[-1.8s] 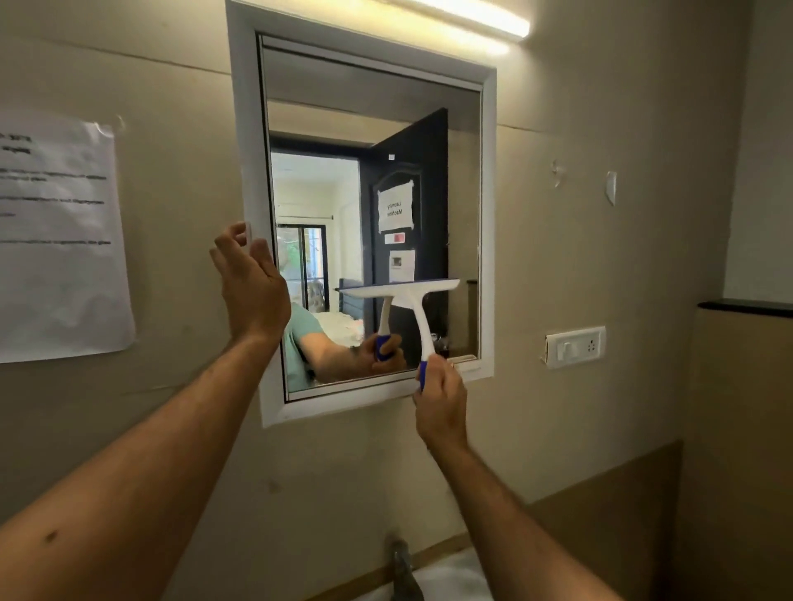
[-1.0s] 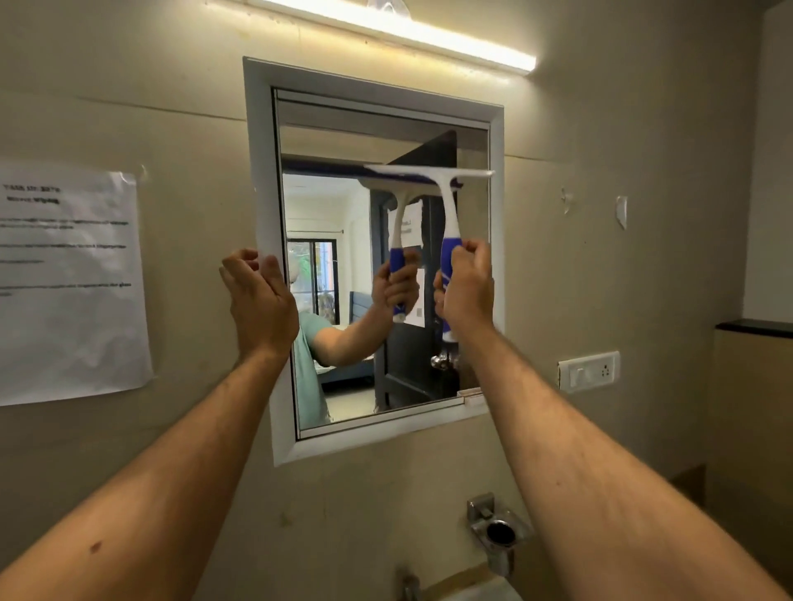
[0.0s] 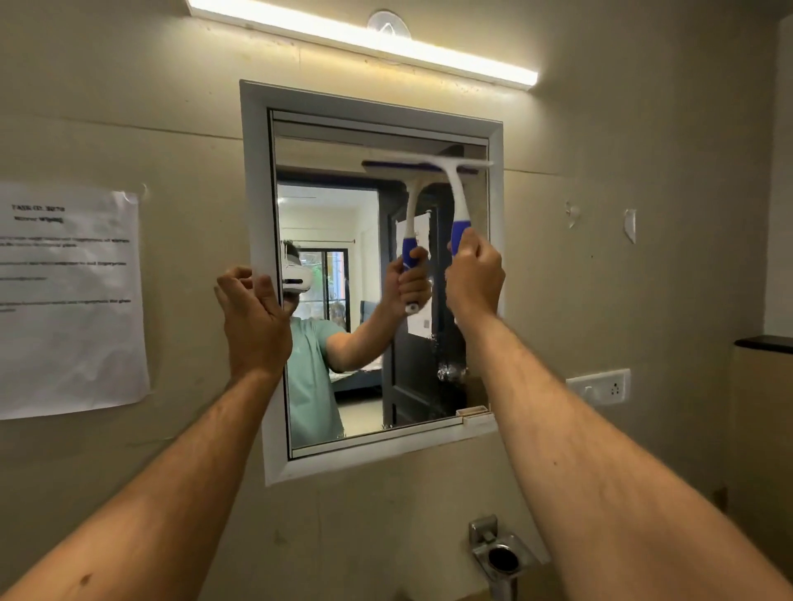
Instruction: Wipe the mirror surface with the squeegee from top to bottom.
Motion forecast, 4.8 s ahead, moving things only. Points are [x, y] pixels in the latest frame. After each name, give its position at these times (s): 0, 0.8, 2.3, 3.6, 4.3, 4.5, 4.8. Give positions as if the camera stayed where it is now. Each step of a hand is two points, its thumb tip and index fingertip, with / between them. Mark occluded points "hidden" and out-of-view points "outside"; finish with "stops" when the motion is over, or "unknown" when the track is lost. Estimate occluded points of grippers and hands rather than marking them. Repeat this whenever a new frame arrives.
white squeegee with blue grip: [460, 207] [460, 240] [446, 283] [462, 400] [463, 418] [459, 382] [452, 421]
right hand: [470, 230]/[451, 245] [472, 265]/[454, 276] [458, 304]/[442, 322] [474, 434]/[455, 451] [477, 449]/[458, 468] [470, 409]/[452, 423] [461, 449]/[445, 464]

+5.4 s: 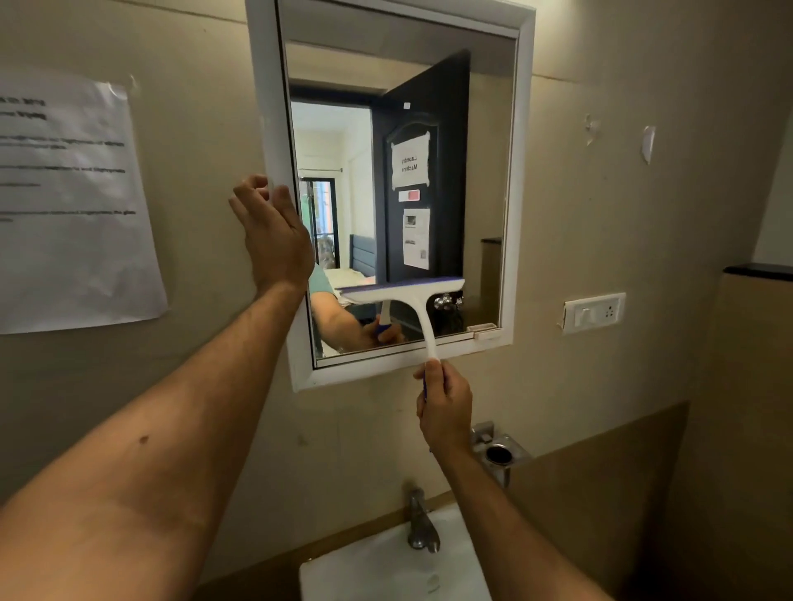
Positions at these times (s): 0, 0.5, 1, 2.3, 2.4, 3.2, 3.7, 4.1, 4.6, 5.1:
white squeegee with blue grip: [428, 335] [411, 351] [403, 370] [406, 306] [407, 323] [445, 338] [458, 360] [463, 359] [470, 325] [477, 295]
right hand: [433, 362]/[416, 377] [415, 374]/[402, 402] [407, 390]/[396, 417] [408, 325]/[393, 352] [409, 345]/[395, 369] [458, 353]/[441, 381] [470, 372]/[454, 400] [474, 369]/[457, 397] [481, 337]/[461, 364] [486, 304]/[465, 332]

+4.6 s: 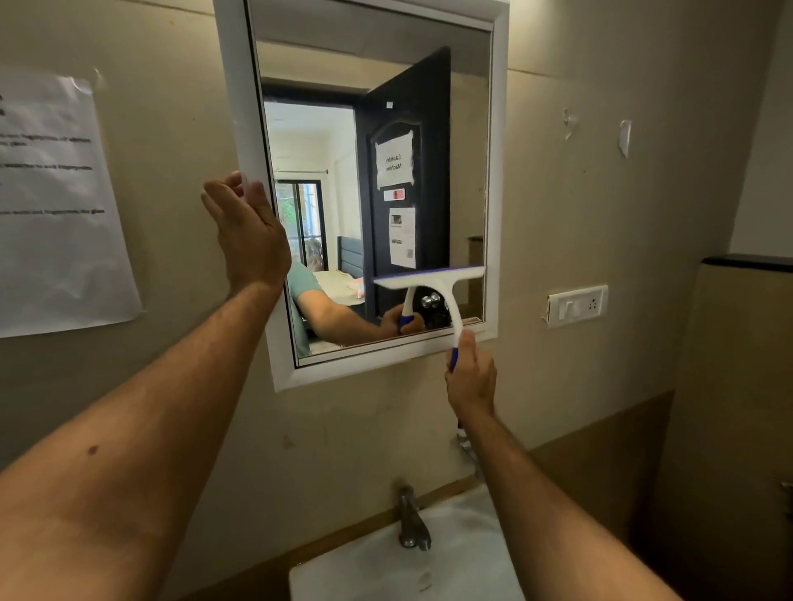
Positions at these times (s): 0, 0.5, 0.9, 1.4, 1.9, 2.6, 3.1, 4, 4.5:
white squeegee with blue grip: [456, 320] [462, 289] [459, 236] [464, 227] [470, 105] [458, 171] [454, 124] [452, 171] [457, 176]
left hand: [251, 182]/[239, 187] [254, 183]/[242, 189] [256, 182]/[242, 189] [253, 178]/[237, 185] [259, 180]/[244, 187] [246, 164]/[227, 170] [257, 182]/[243, 186] stops
right hand: [467, 331]/[448, 359] [471, 298]/[450, 326] [469, 247]/[447, 279] [474, 232]/[451, 263] [484, 112]/[463, 126] [472, 177]/[454, 193] [470, 131]/[444, 157] [462, 189]/[445, 209] [470, 183]/[449, 206]

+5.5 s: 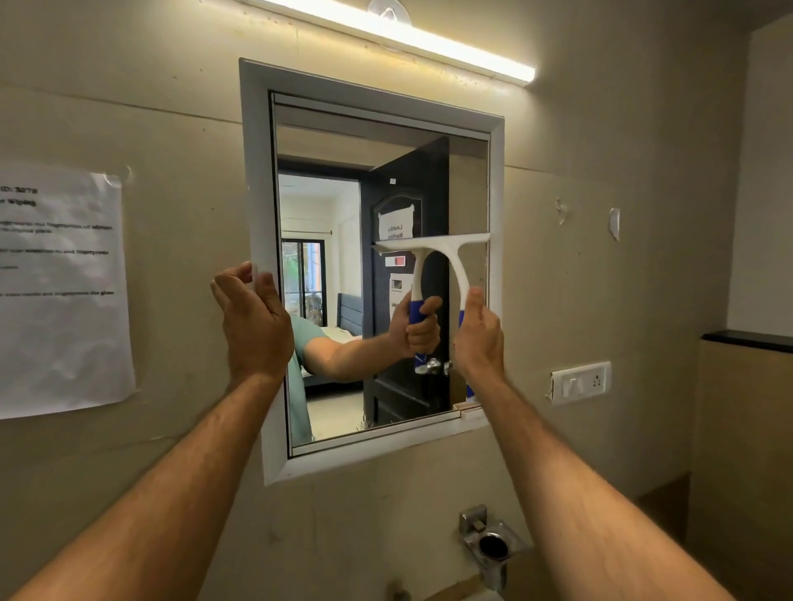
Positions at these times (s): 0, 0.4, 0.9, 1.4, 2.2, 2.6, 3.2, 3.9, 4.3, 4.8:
white squeegee with blue grip: [465, 286] [471, 303] [466, 353] [462, 357] [454, 351] [430, 387] [411, 396] [407, 410] [399, 428] [387, 455]
left hand: [266, 272]/[249, 274] [265, 272]/[249, 274] [265, 282]/[250, 283] [263, 270]/[249, 272] [262, 275]/[249, 275] [261, 274]/[248, 276] [260, 276]/[247, 277] [263, 274]/[250, 274] [267, 341]/[253, 325] [263, 384]/[252, 368]
right hand: [473, 287]/[452, 311] [481, 309]/[462, 325] [477, 357]/[457, 380] [471, 363]/[450, 383] [465, 363]/[441, 379] [440, 403]/[418, 413] [421, 413]/[399, 443] [419, 430]/[398, 463] [413, 452]/[391, 486] [398, 475]/[378, 510]

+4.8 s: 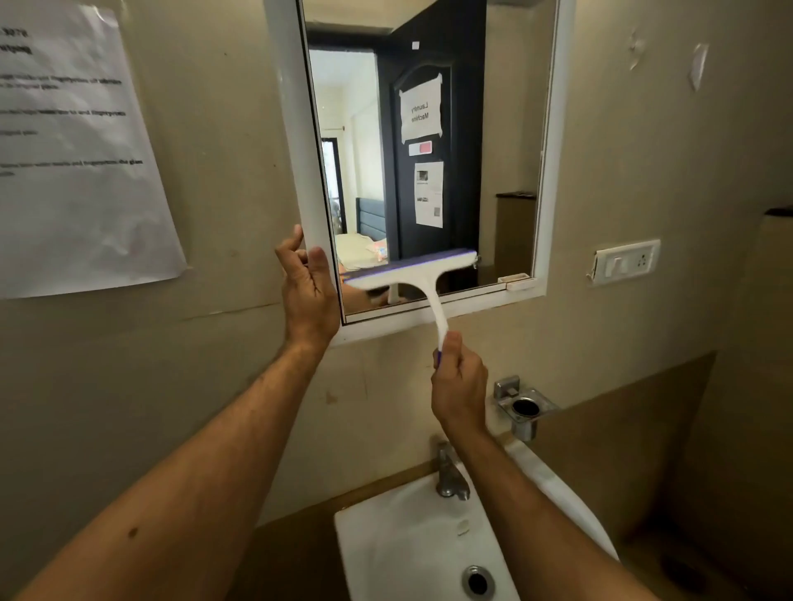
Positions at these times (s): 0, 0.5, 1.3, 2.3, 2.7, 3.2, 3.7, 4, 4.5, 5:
white squeegee with blue grip: [440, 315] [438, 328] [438, 269] [429, 98] outside [416, 121] [447, 122] [457, 172] [485, 187] [491, 236]
left hand: [311, 249]/[297, 235] [319, 240]/[306, 231] [299, 165]/[288, 170] [285, 67]/[271, 82] [288, 66]/[275, 77] [278, 67]/[270, 78] [277, 73]/[269, 81] [272, 65]/[264, 74] [274, 76]/[268, 84] [279, 87]/[268, 87]
right hand: [452, 330]/[432, 363] [451, 341]/[431, 375] [451, 286]/[426, 321] [439, 113]/[409, 155] outside/[394, 54] [427, 131]/[399, 173] [455, 135]/[429, 172] [465, 187]/[441, 217] [493, 203]/[470, 233] [501, 255]/[481, 279]

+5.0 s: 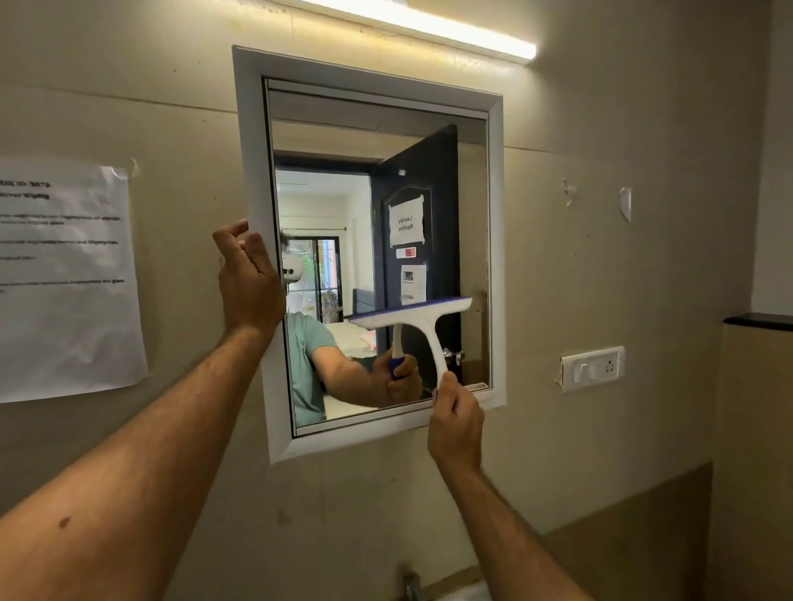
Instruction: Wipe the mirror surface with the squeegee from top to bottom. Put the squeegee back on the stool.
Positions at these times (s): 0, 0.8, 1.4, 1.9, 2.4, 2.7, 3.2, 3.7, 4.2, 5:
white squeegee with blue grip: [437, 354] [463, 313] [463, 386] [473, 429] [475, 437] [469, 424] [411, 428] [268, 519] outside outside
left hand: [249, 233]/[242, 231] [249, 235]/[245, 231] [249, 246]/[243, 239] [253, 268]/[249, 259] [256, 274]/[253, 262] [260, 297]/[254, 277] [261, 393]/[256, 369] [92, 528]/[99, 477] outside outside
right hand: [447, 373]/[429, 395] [473, 327]/[450, 351] [473, 402]/[456, 431] [483, 443]/[465, 475] [484, 451]/[470, 487] [481, 433]/[463, 470] [423, 436]/[403, 472] [279, 538]/[253, 577] outside outside

